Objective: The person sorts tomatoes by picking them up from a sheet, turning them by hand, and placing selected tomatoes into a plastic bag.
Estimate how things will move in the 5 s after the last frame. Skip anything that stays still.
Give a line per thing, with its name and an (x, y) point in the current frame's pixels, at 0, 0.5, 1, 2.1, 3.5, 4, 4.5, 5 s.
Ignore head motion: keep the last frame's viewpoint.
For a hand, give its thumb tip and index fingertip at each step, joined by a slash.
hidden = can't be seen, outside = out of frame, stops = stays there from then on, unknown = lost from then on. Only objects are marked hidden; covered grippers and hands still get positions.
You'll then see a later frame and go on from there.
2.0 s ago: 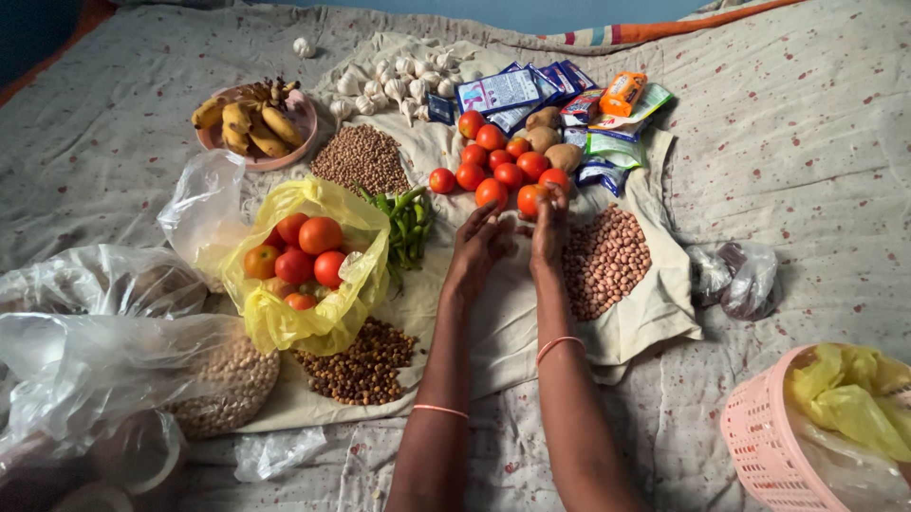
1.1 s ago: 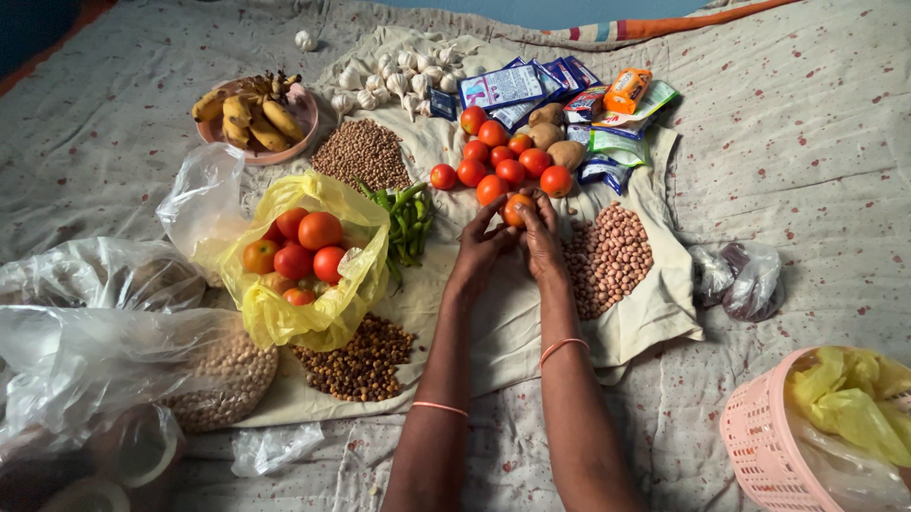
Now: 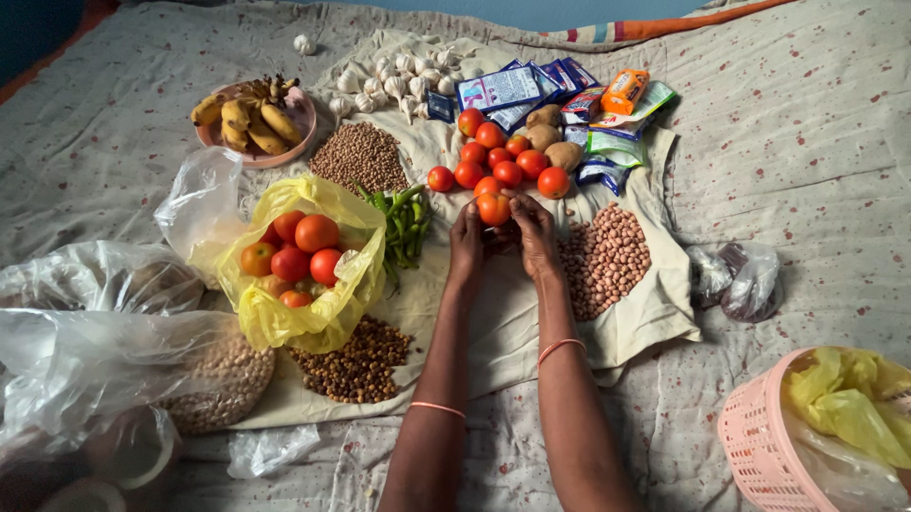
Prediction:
orange-red tomato: (494, 208) (487, 210) (489, 204) (493, 210) (314, 235) hidden hidden hidden
yellow plastic bag of tomatoes: (302, 265) (302, 265) (302, 265) (302, 265) (294, 262) (286, 277) (295, 274) (295, 274)
left hand: (469, 205)/(487, 201) (476, 212)/(481, 197) (486, 212)/(478, 184) (486, 212)/(491, 195) (294, 241)/(303, 208) (328, 222)/(324, 200) (402, 197)/(407, 192) (473, 193)/(467, 173)
right hand: (515, 203)/(505, 195) (499, 210)/(494, 192) (502, 207)/(497, 193) (512, 197)/(497, 190) (342, 268)/(334, 216) (367, 236)/(344, 205) (426, 204)/(406, 185) (476, 217)/(474, 192)

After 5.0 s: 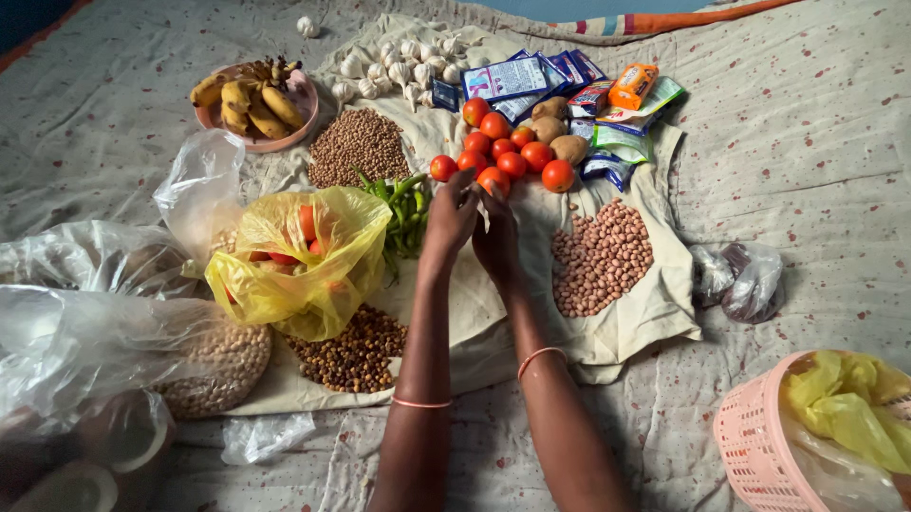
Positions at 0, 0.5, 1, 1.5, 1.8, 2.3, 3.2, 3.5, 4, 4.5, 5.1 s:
large orange-red tomato: (492, 183) (482, 184) (485, 185) (486, 194) (471, 208) (461, 205) (476, 202) (491, 201) (501, 200) (500, 200) (492, 189)
left hand: (478, 188)/(472, 168) (467, 197)/(471, 184) (466, 199)/(469, 182) (493, 203)/(483, 170) (464, 195)/(471, 188) (429, 186)/(458, 198) (447, 189)/(470, 215) (467, 191)/(485, 222) (504, 218)/(500, 208) (504, 224)/(497, 212) (489, 212)/(497, 219)
right hand: (480, 213)/(479, 187) (474, 211)/(483, 176) (480, 192)/(502, 169) (511, 187)/(501, 189) (487, 190)/(479, 198) (468, 191)/(466, 186) (495, 186)/(485, 189) (518, 183)/(499, 180) (530, 185)/(514, 186) (528, 181)/(511, 183) (505, 186)/(501, 171)

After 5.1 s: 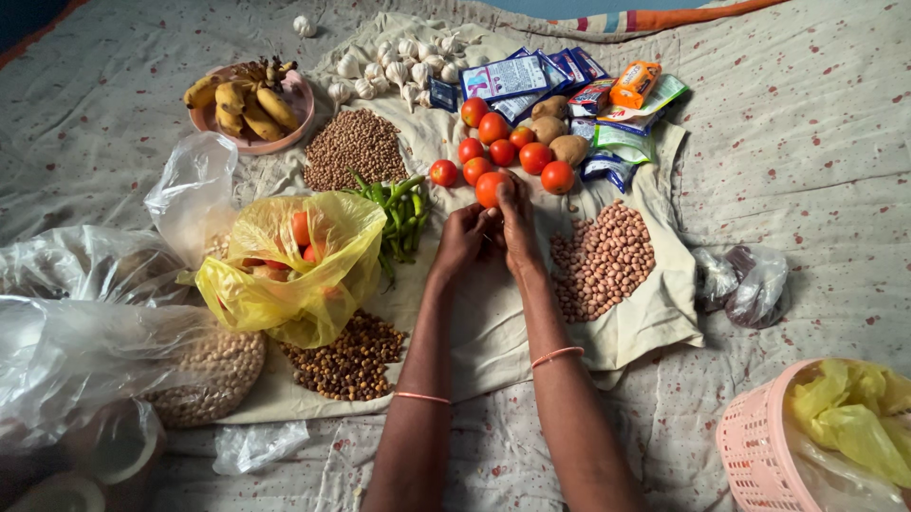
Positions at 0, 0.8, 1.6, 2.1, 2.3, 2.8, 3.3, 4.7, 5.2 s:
large orange-red tomato: (492, 191) (497, 191) (499, 190) (481, 200) (478, 201) (475, 189) (438, 175) (280, 268) (248, 278)
yellow plastic bag of tomatoes: (292, 267) (292, 267) (292, 267) (292, 267) (292, 267) (292, 267) (294, 272) (272, 255) (292, 262)
left hand: (491, 213)/(498, 220) (500, 212)/(481, 212) (493, 209)/(476, 190) (462, 209)/(459, 191) (461, 202)/(459, 187) (467, 187)/(460, 175) (262, 267)/(270, 243) (207, 172)/(217, 186) (188, 165)/(158, 149)
right hand: (506, 186)/(502, 171) (515, 188)/(504, 180) (528, 186)/(497, 190) (481, 202)/(483, 190) (476, 194)/(468, 188) (493, 175)/(477, 166) (439, 188)/(449, 143) (298, 343)/(271, 297) (346, 248)/(338, 229)

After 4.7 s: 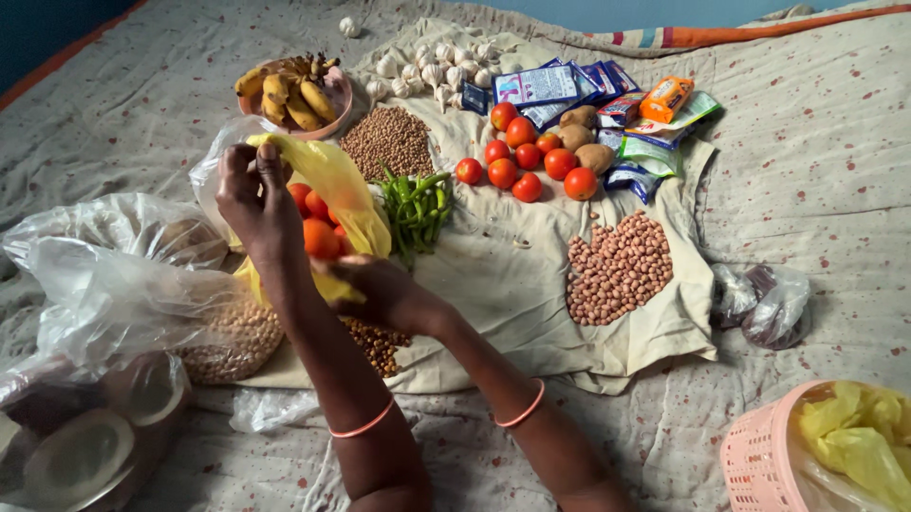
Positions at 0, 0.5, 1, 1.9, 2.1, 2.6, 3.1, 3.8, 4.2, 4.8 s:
large orange-red tomato: (319, 239) (290, 244) (260, 250) stops
red tomato: (527, 188) (527, 188) (529, 186) (532, 184) (534, 182) (524, 188) (526, 189) (519, 187) (518, 196) (506, 190)
yellow plastic bag of tomatoes: (313, 225) (331, 232) (322, 244) stops
left hand: (265, 143)/(271, 157) (249, 135)/(225, 118) (459, 145)/(437, 113) (504, 191)/(503, 177) (503, 189)/(504, 178) (501, 193)/(501, 180) (501, 193)/(505, 181) (511, 194)/(509, 171) (515, 201)/(513, 177) (484, 179)/(501, 184)
right hand: (330, 308)/(310, 264) (381, 223)/(375, 204) (525, 150)/(515, 143) (524, 199)/(538, 170) (523, 198)/(544, 164) (515, 199)/(537, 174) (515, 196)/(531, 174) (513, 190)/(518, 175) (533, 177)/(521, 181) (508, 186)/(504, 170)

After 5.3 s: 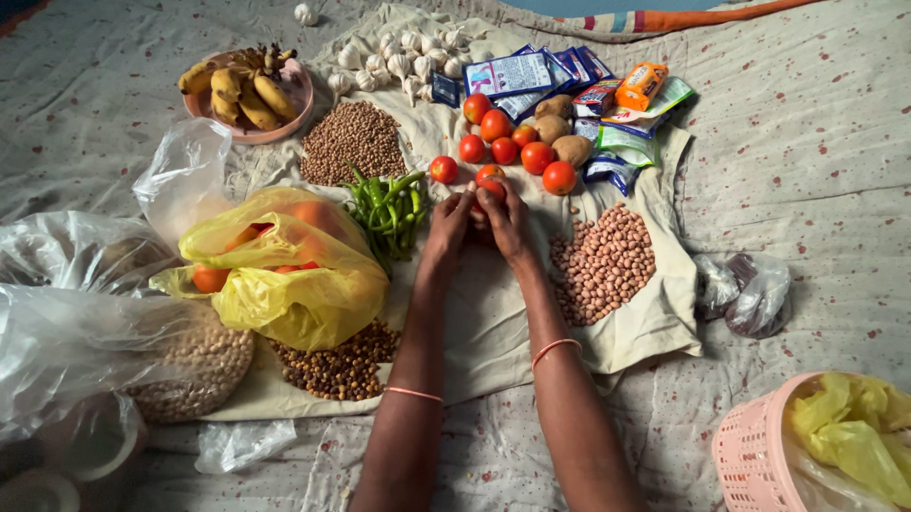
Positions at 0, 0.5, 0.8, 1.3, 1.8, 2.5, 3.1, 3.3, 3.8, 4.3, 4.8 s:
red tomato: (488, 193) (483, 195) (482, 198) (474, 197) (478, 200) (489, 207) (487, 202) (487, 200) (477, 190) (471, 188) (468, 193)
left hand: (470, 186)/(482, 200) (483, 192)/(484, 192) (462, 184)/(485, 205) (449, 187)/(476, 192) (452, 189)/(477, 206) (480, 193)/(494, 206) (494, 204)/(492, 189) (493, 203)/(491, 183) (453, 186)/(473, 191) (453, 184)/(467, 176) (481, 189)/(462, 181)
right hand: (485, 191)/(482, 181) (504, 183)/(484, 182) (487, 183)/(476, 176) (461, 198)/(468, 184) (474, 190)/(473, 186) (502, 185)/(485, 185) (506, 187)/(483, 188) (504, 182)/(482, 184) (466, 196)/(469, 169) (465, 196)/(469, 166) (468, 208)/(468, 174)

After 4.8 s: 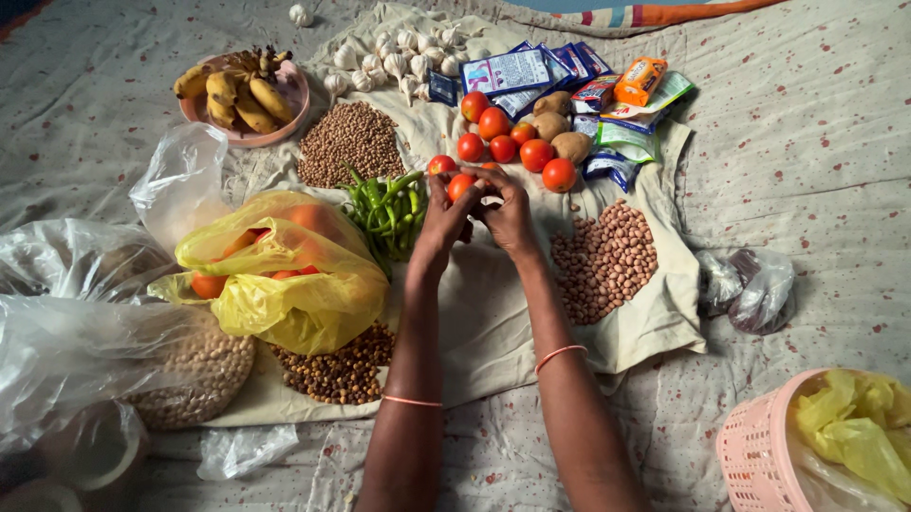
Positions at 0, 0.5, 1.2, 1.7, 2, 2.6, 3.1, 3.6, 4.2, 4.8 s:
red tomato: (464, 189) (471, 179) (475, 207) (307, 302) (236, 294) (263, 265) hidden hidden hidden hidden
yellow plastic bag of tomatoes: (280, 272) (280, 272) (280, 272) (279, 264) (274, 274) (293, 259) (241, 244) (257, 241) stops
left hand: (478, 185)/(458, 177) (467, 174)/(463, 159) (454, 216)/(447, 222) (230, 309)/(213, 288) (277, 355)/(297, 323) (187, 389)/(200, 377) (16, 280)/(11, 262) (332, 344)/(345, 306) (501, 267)/(507, 257) (506, 215)/(512, 204)
right hand: (465, 205)/(464, 170) (455, 203)/(468, 153) (451, 220)/(471, 182) (273, 331)/(273, 272) (204, 318)/(203, 283) (289, 261)/(305, 165) (277, 176)/(293, 107) (436, 176)/(422, 178) (493, 277)/(491, 265) (534, 244)/(534, 236)

